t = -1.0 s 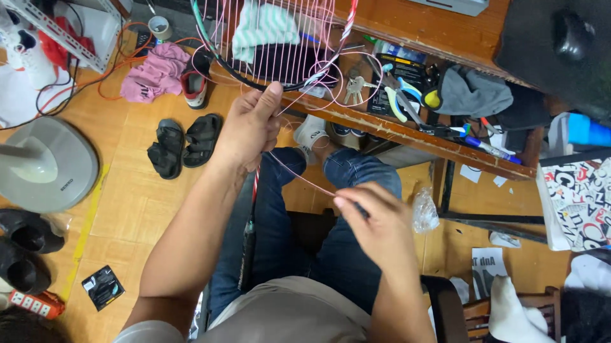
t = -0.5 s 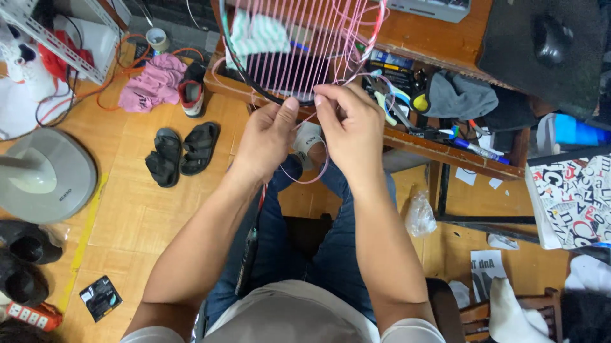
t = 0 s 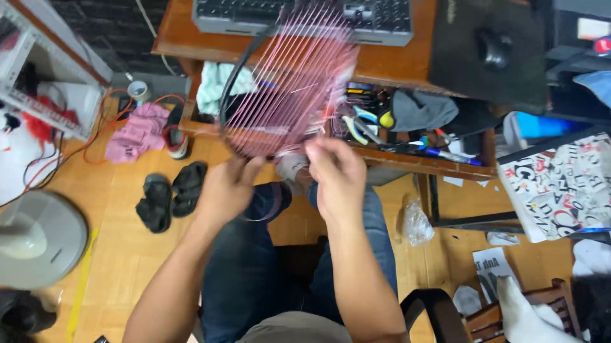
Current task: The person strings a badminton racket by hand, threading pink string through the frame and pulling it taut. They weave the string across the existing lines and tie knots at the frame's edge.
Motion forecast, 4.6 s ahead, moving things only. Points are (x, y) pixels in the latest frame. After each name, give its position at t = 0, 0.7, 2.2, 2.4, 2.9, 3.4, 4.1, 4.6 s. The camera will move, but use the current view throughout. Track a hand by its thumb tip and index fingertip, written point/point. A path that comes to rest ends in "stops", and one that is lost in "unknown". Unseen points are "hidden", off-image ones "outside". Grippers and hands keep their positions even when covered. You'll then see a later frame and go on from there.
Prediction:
badminton racket: (284, 86) (268, 120) (263, 152) (242, 137) stops
pink racket string: (301, 145) (282, 189) (408, 173) (379, 176) (239, 177) (261, 174) (346, 150) (261, 174)
left hand: (260, 160)/(250, 172) (246, 187)/(233, 202) (224, 205)/(208, 219) (217, 195)/(200, 217) (220, 185)/(207, 210) (221, 185)/(210, 209) (217, 183)/(207, 209) (217, 181)/(210, 208)
right hand: (315, 148)/(316, 142) (300, 197)/(293, 194) (496, 139)/(495, 145) (472, 144)/(471, 152) (251, 188)/(247, 178) (277, 150)/(276, 149) (388, 132)/(390, 133) (351, 179)/(353, 177)

